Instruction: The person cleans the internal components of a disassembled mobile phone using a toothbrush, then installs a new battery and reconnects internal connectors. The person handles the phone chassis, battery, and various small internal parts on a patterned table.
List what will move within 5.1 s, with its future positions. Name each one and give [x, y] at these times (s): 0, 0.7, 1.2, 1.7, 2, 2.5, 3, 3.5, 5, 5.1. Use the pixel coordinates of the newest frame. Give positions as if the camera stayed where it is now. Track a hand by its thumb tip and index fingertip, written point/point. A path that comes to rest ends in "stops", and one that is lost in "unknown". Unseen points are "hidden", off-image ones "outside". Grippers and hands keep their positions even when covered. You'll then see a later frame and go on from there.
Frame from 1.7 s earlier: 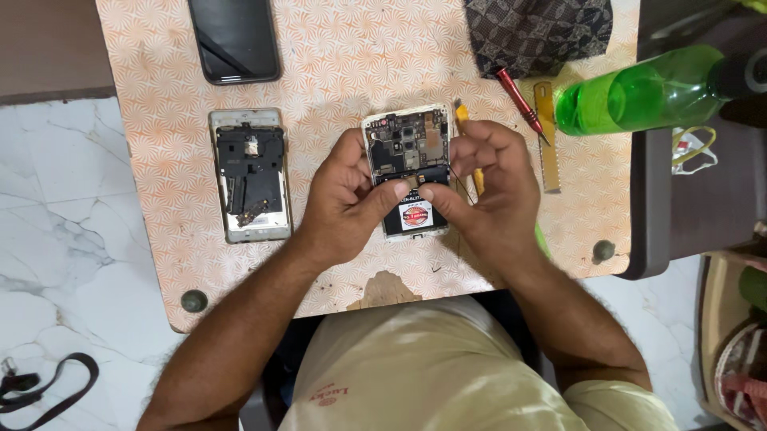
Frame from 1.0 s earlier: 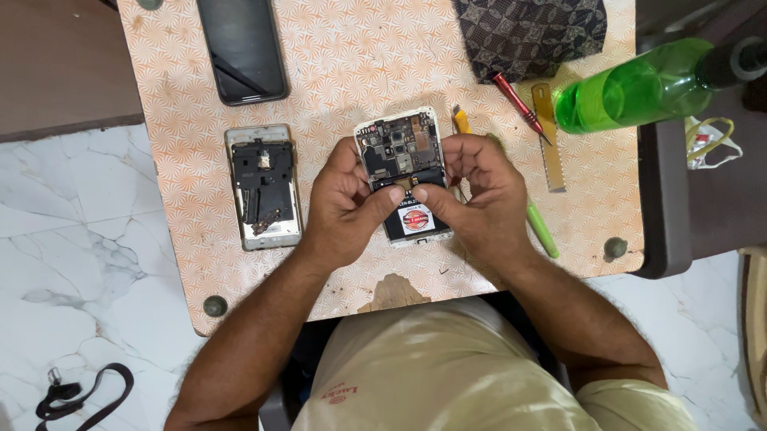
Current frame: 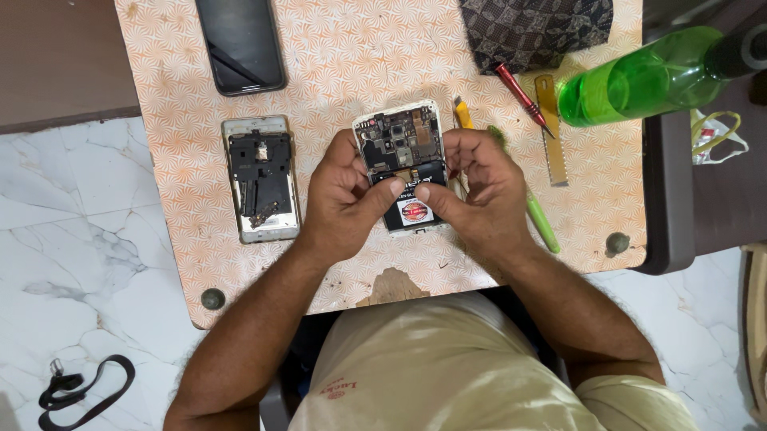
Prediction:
left hand: [399, 182]/[390, 144] [394, 178]/[391, 139] [398, 179]/[393, 141] [394, 178]/[390, 141] [395, 178]/[389, 139] [401, 184]/[395, 142] [401, 191]/[400, 146] [408, 189]/[404, 152] [400, 178]/[398, 141] [400, 178]/[397, 140]
right hand: [417, 192]/[436, 142] [427, 184]/[457, 131] [411, 185]/[407, 156] [416, 187]/[424, 152] [418, 193]/[423, 161] [418, 187]/[422, 167] [429, 179]/[433, 166] [425, 179]/[426, 165] [421, 188]/[429, 162] [421, 188]/[428, 163]

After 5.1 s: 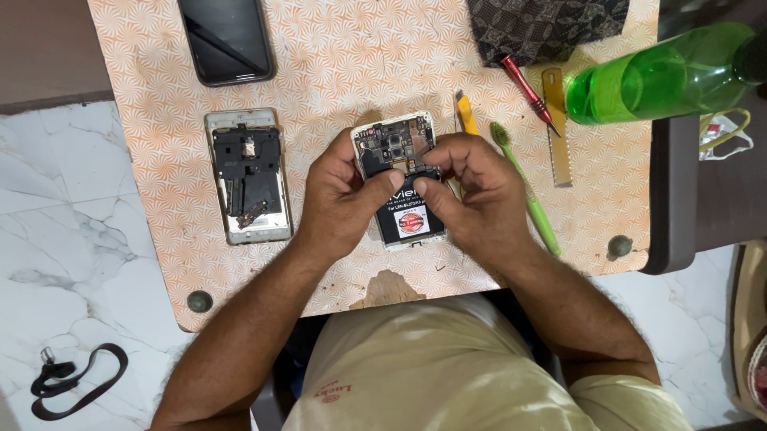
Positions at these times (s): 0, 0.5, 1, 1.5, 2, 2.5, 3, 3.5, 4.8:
left hand: [398, 175]/[395, 135] [398, 176]/[396, 136] [398, 175]/[395, 145] [395, 173]/[393, 141] [396, 176]/[393, 149] stops
right hand: [420, 187]/[428, 161] [420, 187]/[427, 161] [420, 173]/[439, 135] [418, 170]/[435, 131] stops

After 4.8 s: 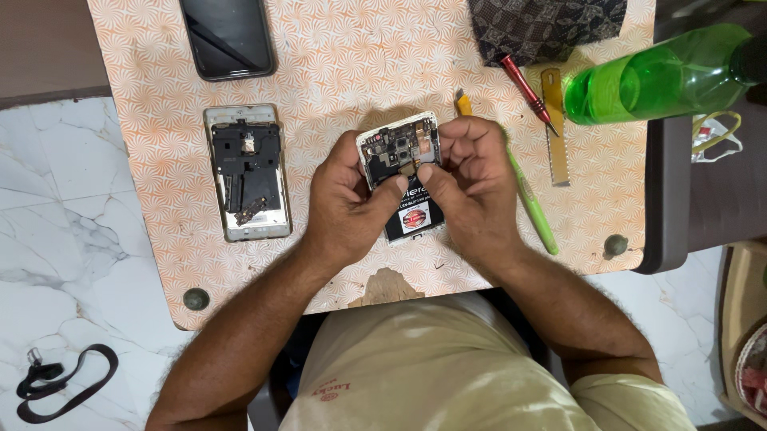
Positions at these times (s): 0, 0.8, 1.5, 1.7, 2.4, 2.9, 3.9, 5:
left hand: [403, 180]/[396, 152] [404, 178]/[399, 152] [403, 177]/[391, 140] [401, 177]/[391, 139] [402, 177]/[392, 143] [401, 172]/[394, 134] [400, 173]/[391, 136] [394, 187]/[394, 174]
right hand: [424, 168]/[442, 129] [423, 170]/[443, 129] [424, 172]/[444, 130] [424, 179]/[444, 130] [429, 169]/[445, 130] [429, 169]/[446, 129] [424, 174]/[446, 132] [424, 179]/[427, 158]

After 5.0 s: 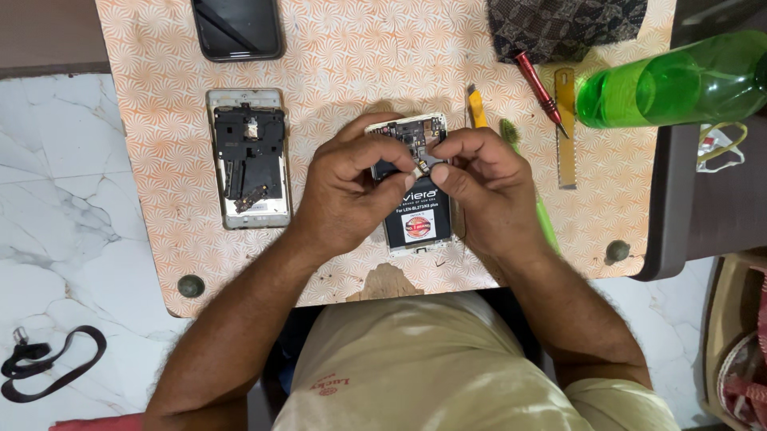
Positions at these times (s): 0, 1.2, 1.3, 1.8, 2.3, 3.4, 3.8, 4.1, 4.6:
right hand: [438, 174]/[442, 152] [430, 173]/[425, 148] [430, 174]/[426, 148] [430, 191]/[428, 165] [436, 202]/[436, 169] [432, 187]/[427, 169] [434, 187]/[433, 156] [433, 185]/[430, 153] [431, 187]/[426, 166]

